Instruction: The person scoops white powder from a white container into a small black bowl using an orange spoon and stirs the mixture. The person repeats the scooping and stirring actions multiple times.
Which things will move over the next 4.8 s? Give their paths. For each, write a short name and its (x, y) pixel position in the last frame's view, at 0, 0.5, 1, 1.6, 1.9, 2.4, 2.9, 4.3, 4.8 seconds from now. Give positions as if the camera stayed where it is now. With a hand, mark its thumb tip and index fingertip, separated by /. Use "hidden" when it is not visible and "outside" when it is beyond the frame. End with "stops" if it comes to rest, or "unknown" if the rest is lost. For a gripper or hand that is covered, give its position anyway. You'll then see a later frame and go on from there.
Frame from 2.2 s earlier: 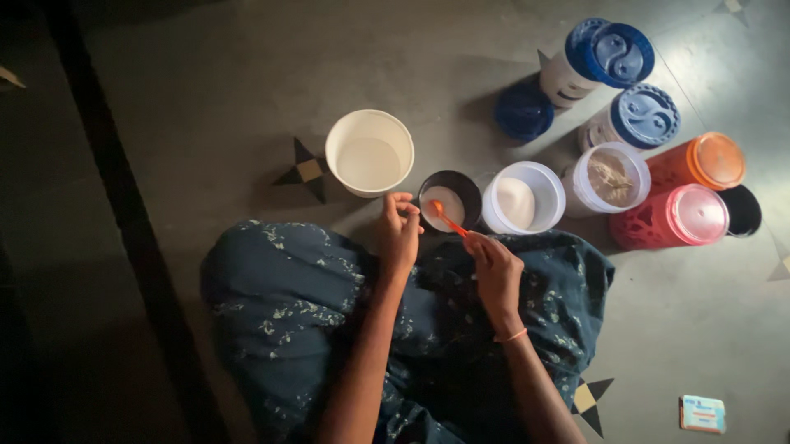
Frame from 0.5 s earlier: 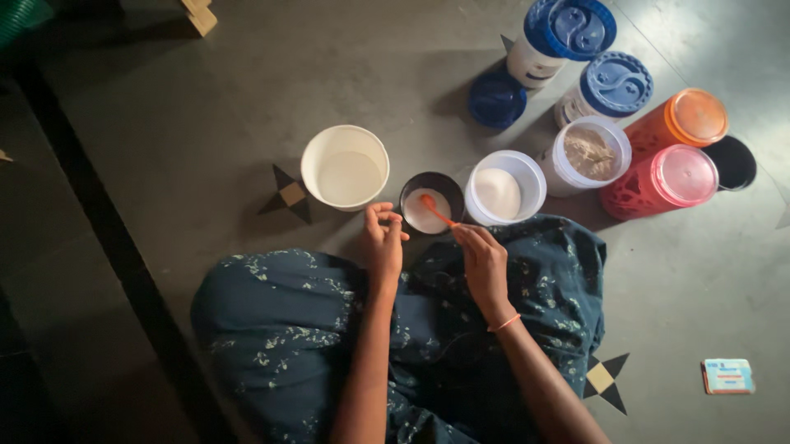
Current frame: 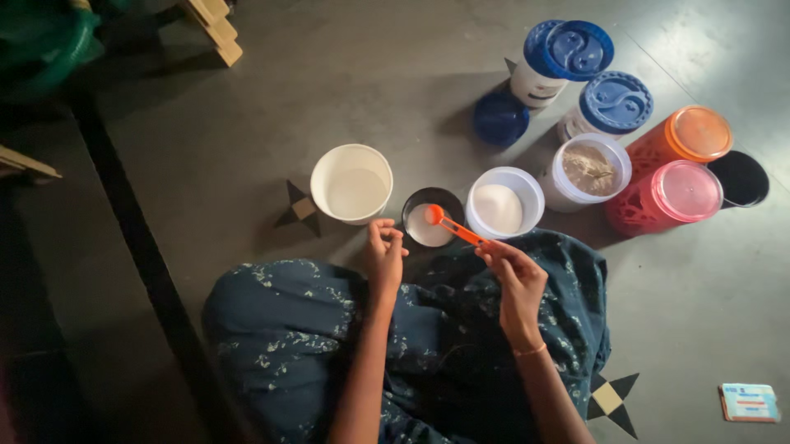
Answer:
orange plastic measuring spoon: (454, 227) (519, 215) (469, 216) (441, 231) (479, 219) (530, 215) (461, 229) (523, 209) (493, 214)
right hand: (496, 255)/(490, 244) (537, 250)/(536, 240) (496, 257)/(492, 246) (481, 254)/(477, 245) (526, 251)/(524, 239) (542, 255)/(539, 242) (486, 257)/(482, 244) (540, 247)/(536, 238) (506, 220)/(505, 209)

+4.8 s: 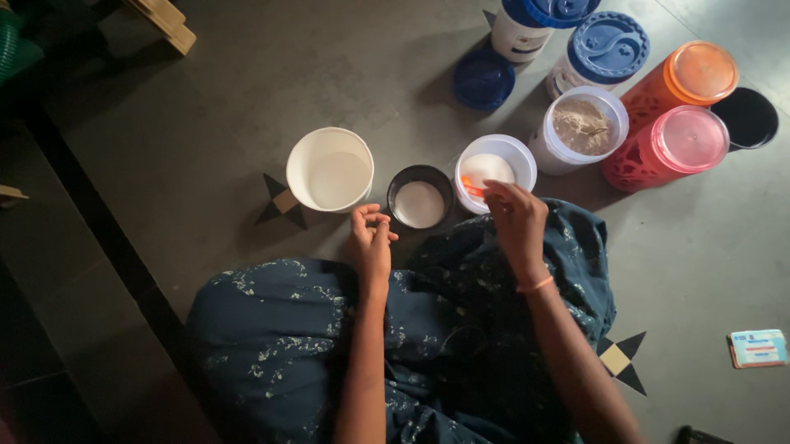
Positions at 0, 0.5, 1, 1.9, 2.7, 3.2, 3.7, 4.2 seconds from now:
orange plastic measuring spoon: (476, 189) (518, 172) (479, 182) (499, 175) (422, 206) (509, 180) (495, 181) (423, 211)
right hand: (491, 194)/(489, 181) (537, 176)/(537, 173) (494, 197)/(489, 189) (518, 192)/(522, 187) (449, 218)/(439, 208) (536, 208)/(534, 193) (517, 214)/(513, 201) (449, 232)/(433, 215)

